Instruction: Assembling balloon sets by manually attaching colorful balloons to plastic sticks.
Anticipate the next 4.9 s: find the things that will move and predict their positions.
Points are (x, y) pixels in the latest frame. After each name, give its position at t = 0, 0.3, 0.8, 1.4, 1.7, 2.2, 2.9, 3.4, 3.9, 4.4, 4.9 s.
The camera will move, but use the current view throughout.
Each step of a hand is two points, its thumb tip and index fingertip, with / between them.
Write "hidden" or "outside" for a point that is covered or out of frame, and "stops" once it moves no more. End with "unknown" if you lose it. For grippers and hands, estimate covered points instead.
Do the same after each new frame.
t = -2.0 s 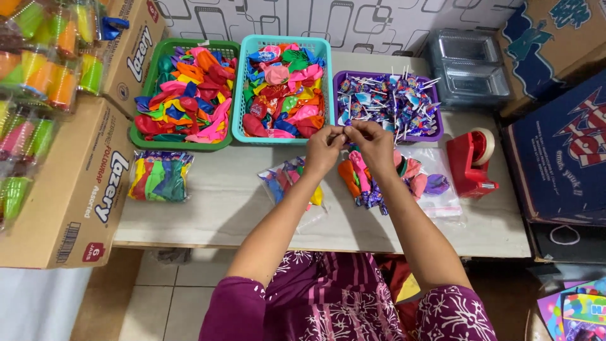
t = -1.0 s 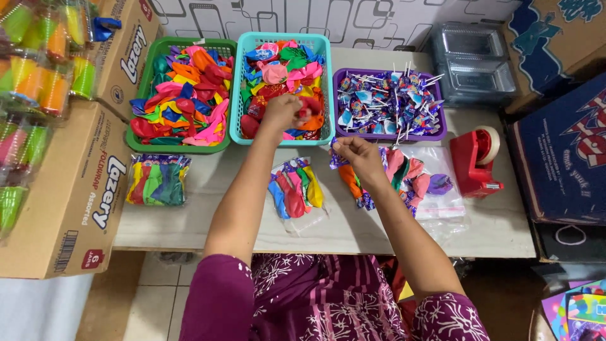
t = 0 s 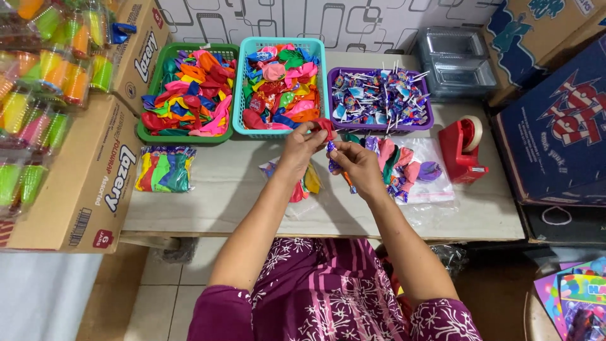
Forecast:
red balloon: (325, 127) (326, 122) (336, 119) (341, 122) (338, 124) (356, 125) (356, 128) (389, 137) (381, 152) stops
purple-wrapped lollipop stick: (330, 147) (334, 150) (338, 153) (345, 159) (346, 162) (346, 159) (347, 163) (388, 165) hidden hidden hidden
left hand: (330, 131)/(326, 124) (333, 137)/(328, 128) (333, 146)/(326, 133) (340, 152)/(341, 150) (341, 159)/(342, 157) (343, 158)/(340, 149) (345, 158)/(342, 156) (356, 153)/(363, 142) (366, 179)/(369, 162) (331, 117)/(340, 110) (351, 114)/(361, 107)
right hand: (331, 152)/(332, 144) (335, 154)/(342, 142) (340, 150)/(342, 139) (348, 149)/(350, 151) (352, 149)/(352, 152) (357, 149)/(353, 156) (356, 159)/(355, 161) (386, 161)/(390, 156) (382, 166)/(381, 163) (387, 124)/(385, 118) (381, 110)/(374, 105)

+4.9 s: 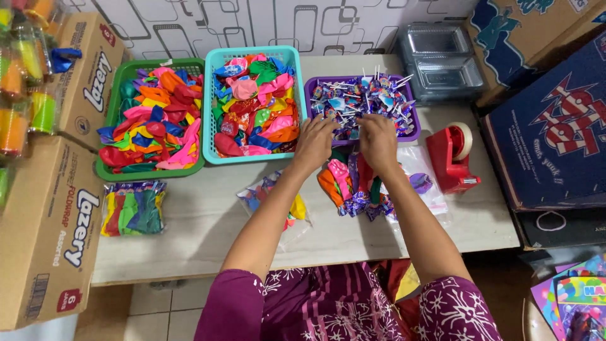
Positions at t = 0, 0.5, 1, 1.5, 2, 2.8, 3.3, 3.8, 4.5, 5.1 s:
orange balloon: (283, 134) (283, 134) (283, 134) (283, 134) (283, 134) (283, 134) (283, 134) (280, 112) (307, 175) (289, 156)
purple-wrapped lollipop stick: hidden hidden hidden hidden hidden (312, 163) (320, 161) (323, 160) (321, 175) (326, 200)
left hand: (331, 134)/(341, 125) (349, 131)/(350, 114) (349, 138)/(343, 117) (335, 125)/(335, 124) (336, 120)/(337, 120) (309, 168)/(309, 162) (266, 132)/(271, 128) (268, 118)/(270, 114) (307, 183)/(306, 176) (300, 165)/(301, 153)
right hand: (363, 127)/(355, 122) (365, 113)/(372, 95) (394, 96)/(386, 88) (369, 124)/(376, 113) (374, 117)/(367, 107) (308, 173)/(311, 164) (321, 166)/(321, 161) (323, 167)/(322, 163) (321, 167)/(320, 163) (328, 210)/(330, 202)

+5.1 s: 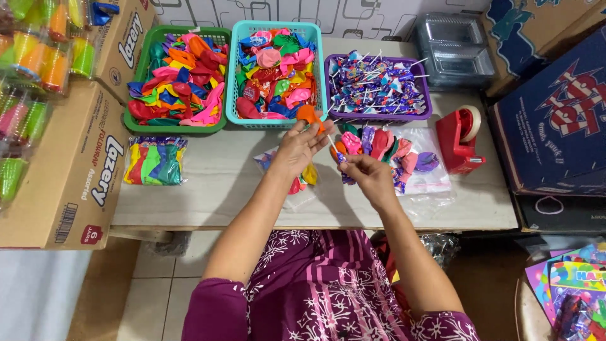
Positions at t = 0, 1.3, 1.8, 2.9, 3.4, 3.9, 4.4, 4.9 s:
orange balloon: (309, 116) (325, 126) (336, 121) (351, 113) (352, 128) (356, 132) (383, 138) (381, 139)
purple-wrapped lollipop stick: (341, 157) (341, 159) (343, 161) (349, 159) (347, 167) (352, 168) hidden hidden
left hand: (319, 122)/(320, 114) (341, 149)/(333, 132) (333, 151)/(329, 139) (346, 154)/(344, 141) (342, 163)/(342, 157) (348, 163)/(348, 159) (363, 154)/(365, 138) (364, 155)/(366, 145)
right hand: (342, 166)/(344, 160) (340, 157)/(350, 146) (346, 155)/(349, 147) (354, 152)/(353, 150) (353, 159)/(353, 159) (358, 166)/(362, 158) (385, 154)/(388, 147) (376, 150)/(377, 142)

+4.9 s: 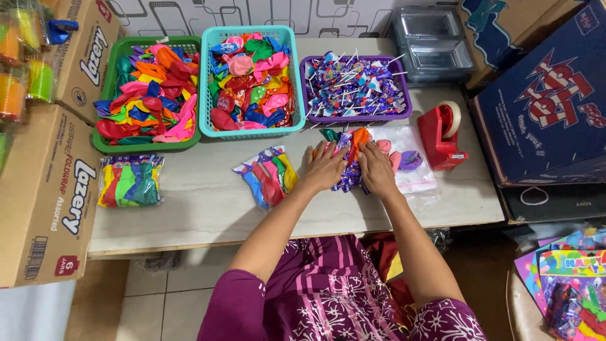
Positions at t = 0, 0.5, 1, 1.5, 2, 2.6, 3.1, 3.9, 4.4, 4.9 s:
purple-wrapped lollipop stick: hidden hidden hidden hidden hidden hidden hidden (334, 126) (316, 141) (308, 145)
left hand: (345, 160)/(348, 149) (344, 124)/(352, 117) (351, 108)/(359, 102) (357, 107)/(366, 102) (356, 109)/(364, 105) (371, 111)/(368, 113) (354, 99)/(357, 93) (330, 127)/(330, 120) (310, 143)/(313, 137) (299, 146)/(298, 142)
right hand: (358, 154)/(359, 145) (392, 126)/(391, 118) (398, 108)/(400, 98) (396, 106)/(395, 105) (396, 110)/(393, 103) (400, 88)/(399, 90) (405, 69)/(404, 71) (335, 132)/(337, 118) (312, 146)/(316, 138) (306, 146)/(308, 142)

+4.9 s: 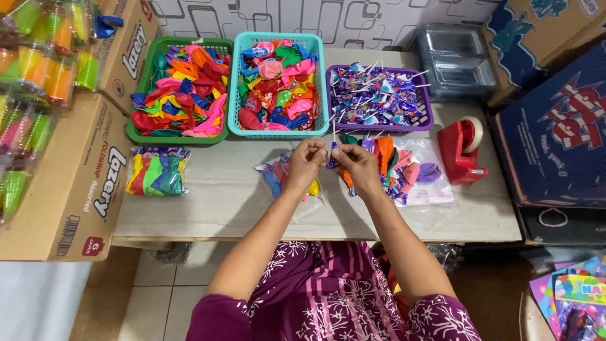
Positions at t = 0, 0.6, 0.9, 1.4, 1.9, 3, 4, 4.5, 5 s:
pink balloon: (299, 107) (299, 107) (305, 97) (335, 138) (322, 138) (325, 136) (339, 137) (354, 140) (351, 131)
purple-wrapped lollipop stick: (333, 150) (333, 147) (340, 145) (348, 133) (345, 174) (343, 174) (346, 178) (356, 181) (355, 178)
left hand: (324, 150)/(324, 146) (295, 110)/(292, 104) (294, 92)/(297, 90) (332, 149)/(333, 150) (326, 141)/(329, 132) (346, 163)/(340, 152) (346, 171)/(344, 166) (352, 178)/(349, 181) (350, 174)/(348, 167)
right hand: (332, 150)/(334, 147) (334, 145)/(337, 145) (340, 146)/(342, 145) (347, 135)/(349, 134) (341, 180)/(343, 175) (343, 170)/(350, 161) (351, 171)/(352, 168) (360, 177)/(360, 172) (363, 172)/(365, 170)

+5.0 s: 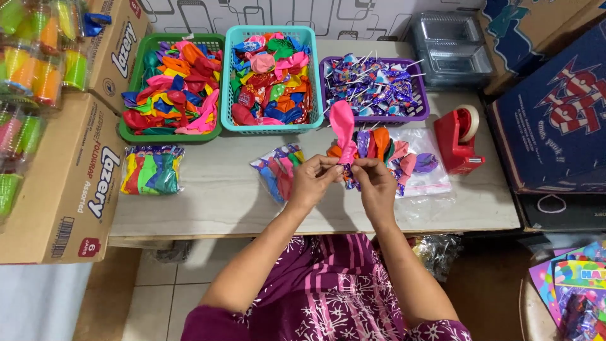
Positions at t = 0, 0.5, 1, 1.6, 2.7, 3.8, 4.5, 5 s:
pink balloon: (343, 124) (357, 134) (368, 144) (373, 141) (372, 141) (372, 141) hidden hidden
purple-wrapped lollipop stick: (347, 172) (346, 173) (364, 181) (373, 175) hidden hidden hidden hidden
left hand: (342, 168)/(340, 161) (340, 166)/(339, 163) (361, 174)/(360, 168) (371, 165)/(367, 161) (378, 90)/(379, 83) (352, 87)/(350, 83) (328, 127)/(328, 118) (286, 105)/(286, 102)
right hand: (354, 166)/(356, 163) (348, 164)/(350, 163) (367, 176)/(371, 172) (378, 166)/(383, 166) (404, 80)/(394, 63) (393, 83)/(403, 66) (330, 121)/(337, 108) (331, 120)/(331, 118)

